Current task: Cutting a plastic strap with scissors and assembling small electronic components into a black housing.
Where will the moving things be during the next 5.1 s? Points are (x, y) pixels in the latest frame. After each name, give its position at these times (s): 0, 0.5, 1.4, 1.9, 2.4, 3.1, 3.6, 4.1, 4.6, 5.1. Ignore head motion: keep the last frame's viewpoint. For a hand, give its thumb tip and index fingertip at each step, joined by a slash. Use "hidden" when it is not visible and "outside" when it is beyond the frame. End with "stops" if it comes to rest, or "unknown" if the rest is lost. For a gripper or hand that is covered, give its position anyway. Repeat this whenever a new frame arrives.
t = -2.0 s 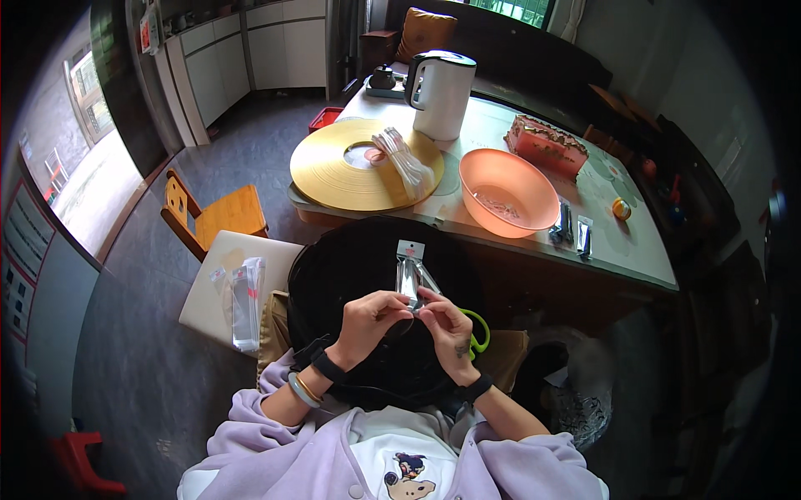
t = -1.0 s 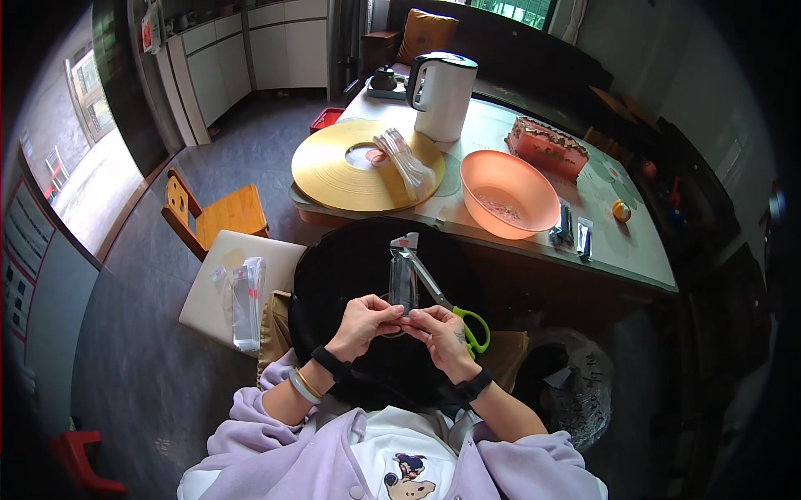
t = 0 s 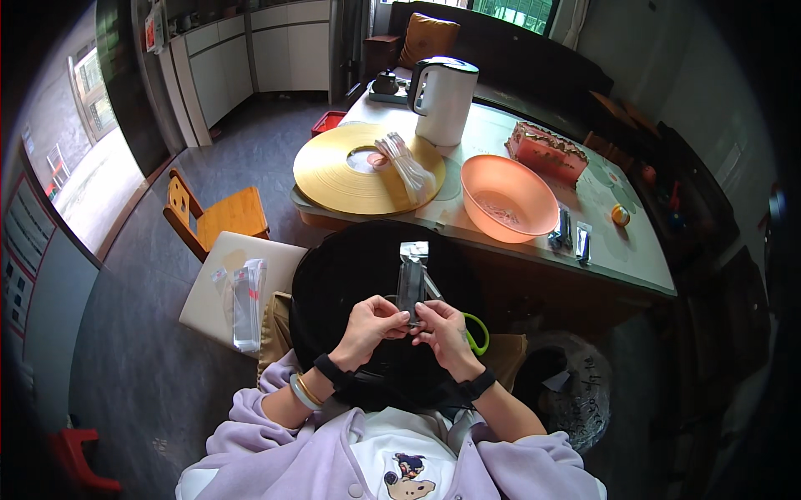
clear packet of black straps: (411, 282) (409, 263) (447, 247) (588, 212) (582, 240) stops
left hand: (405, 309)/(397, 312) (409, 310)/(405, 318) (414, 323)/(410, 328) (388, 300)/(391, 308) (388, 302)/(391, 310) (391, 305)/(394, 313) (403, 283)/(407, 292) (414, 243)/(422, 252) (396, 231)/(398, 237) (411, 267)/(401, 272)
right hand: (422, 306)/(416, 307) (423, 301)/(421, 301) (466, 278)/(463, 276) (586, 221)/(586, 224) (591, 237)/(586, 234) (562, 333)/(555, 331) (488, 326)/(479, 324) (397, 331)/(396, 321) (358, 356)/(367, 326) (381, 343)/(354, 331)

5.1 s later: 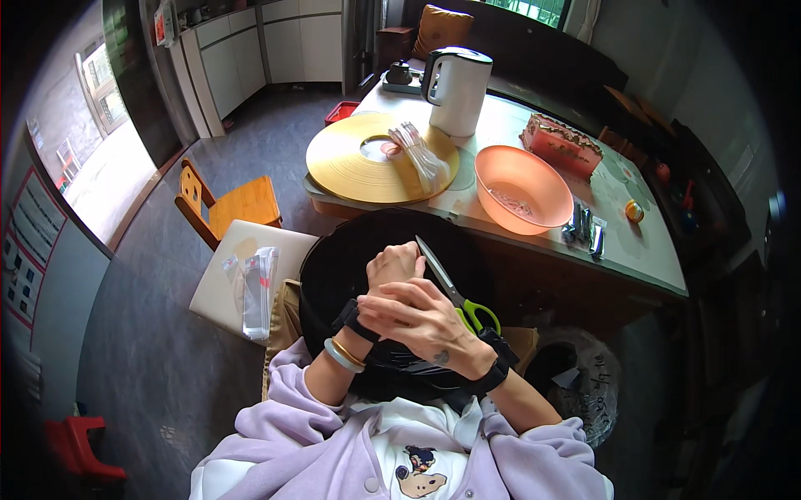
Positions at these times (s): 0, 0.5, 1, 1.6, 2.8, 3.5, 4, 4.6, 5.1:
black wired device with strap: (358, 321) (358, 318) (379, 313) (383, 303) (429, 285) (427, 292) (416, 301) (396, 301) (396, 301)
left hand: (421, 256)/(411, 261) (408, 271)/(403, 273) (420, 299)/(419, 289) (422, 286)/(419, 278) (453, 295)/(456, 291) (426, 307)/(427, 303) (412, 306)/(417, 302) (494, 313)/(488, 298) (494, 332)/(518, 311)
right hand: (390, 332)/(362, 319) (381, 325)/(371, 318) (389, 273)/(384, 271) (382, 287)/(391, 280) (437, 253)/(452, 262) (432, 264)/(440, 269) (423, 269)/(433, 275) (454, 192)/(454, 199) (425, 226)/(431, 231)

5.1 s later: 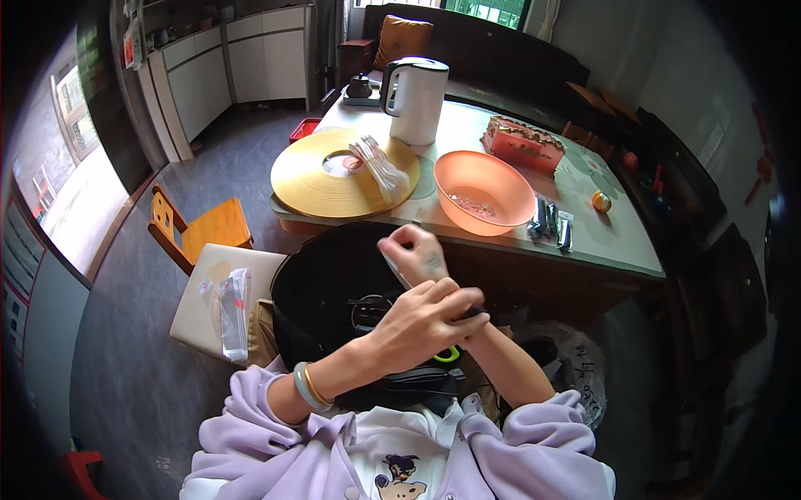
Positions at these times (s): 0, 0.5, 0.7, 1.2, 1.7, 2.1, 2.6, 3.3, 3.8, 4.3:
black wired device with strap: (473, 314) (434, 349) (423, 359) (437, 301) (445, 299) (433, 307) (416, 313) (418, 316) (417, 307) (390, 319)
black wired device with strap: (368, 311) hidden hidden hidden hidden hidden hidden hidden (384, 304) (373, 307)
left hand: (461, 333)/(482, 311) (439, 323)/(443, 317) (428, 301)/(431, 296) (444, 296)/(422, 275) (441, 320)/(419, 306) (420, 316)/(409, 309) (395, 277)/(388, 271) (388, 263)/(383, 262) (384, 308)/(377, 280) (370, 319)/(366, 296)
right hand: (387, 237)/(393, 241) (343, 295)/(353, 289) (335, 309)/(347, 309) (367, 271)/(374, 272) (388, 255)/(394, 256) (362, 274)/(371, 273) (372, 309)/(374, 292) (420, 343)/(424, 301) (419, 328)/(427, 299) (392, 332)/(400, 304)

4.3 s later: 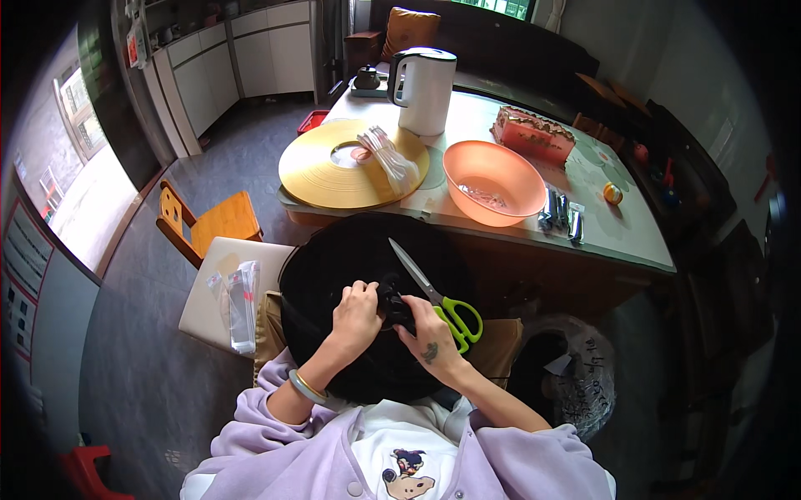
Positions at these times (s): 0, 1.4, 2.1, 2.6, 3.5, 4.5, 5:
black wired device with strap: (400, 310) (421, 336) (428, 348) (434, 324) (392, 319) stops
left hand: (380, 310)/(377, 287) (284, 293)/(272, 273) (403, 343)/(404, 321) (423, 314)/(443, 319) (389, 316)/(410, 318) (382, 312)/(408, 320) (380, 314)/(408, 322)
right hand: (403, 323)/(411, 294) (430, 348)/(449, 318) (422, 365)/(437, 332) (435, 339)/(457, 311) (491, 400)/(491, 401) (500, 400)/(501, 394) (539, 375)/(532, 369)

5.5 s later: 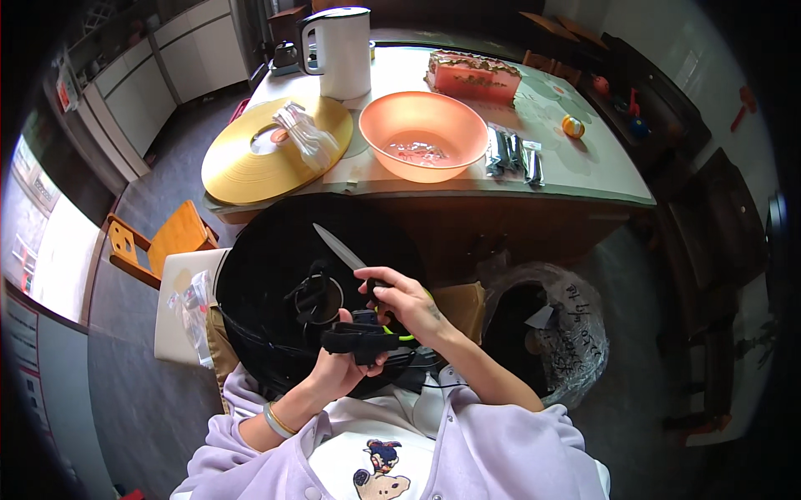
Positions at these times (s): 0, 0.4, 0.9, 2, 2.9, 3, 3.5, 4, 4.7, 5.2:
black wired device with strap: (360, 339) (385, 347) (404, 355) (407, 362) (409, 368) (408, 368) (405, 365) (415, 364) (415, 371) (416, 362)
left hand: (339, 314)/(379, 324) (373, 337)/(394, 333) (393, 355)/(409, 347) (396, 356)/(409, 350) (399, 364)/(408, 350) (395, 359)/(407, 348) (386, 348)/(411, 344) (412, 368)/(410, 346) (422, 382)/(410, 352) (426, 375)/(410, 340)
right hand: (382, 288)/(361, 271) (391, 315)/(367, 291) (409, 342)/(380, 313) (410, 341)/(385, 324) (409, 350)/(386, 329) (411, 349)/(387, 329) (416, 349)/(390, 324) (429, 361)/(397, 329) (439, 369)/(406, 343) (429, 370)/(413, 328)

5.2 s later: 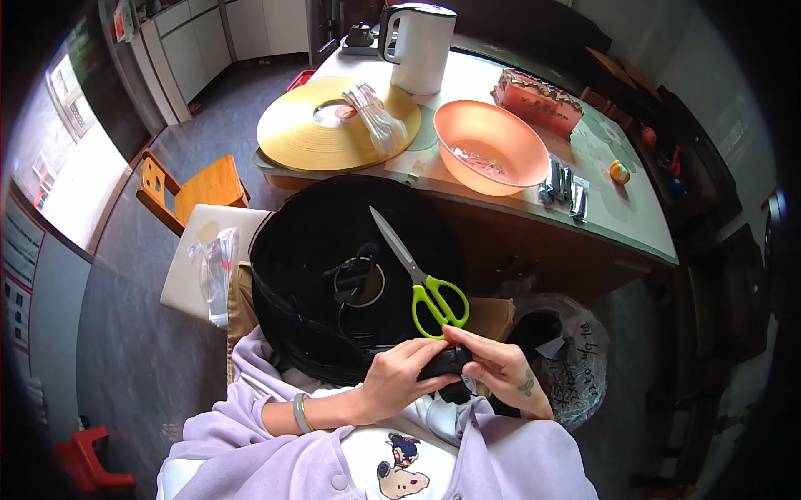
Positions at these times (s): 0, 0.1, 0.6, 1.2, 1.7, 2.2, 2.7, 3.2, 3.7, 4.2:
left hand: (453, 377)/(447, 340) (453, 380)/(446, 343) (452, 380)/(449, 345) (449, 382)/(444, 347) (445, 380)/(439, 348) (450, 377)/(446, 339) (456, 381)/(455, 338) (454, 385)/(465, 349) (454, 390)/(450, 352) (456, 391)/(449, 349)
right hand: (462, 372)/(454, 329) (464, 376)/(455, 334) (466, 384)/(454, 342) (460, 385)/(449, 344) (454, 381)/(444, 340) (460, 377)/(450, 335) stops

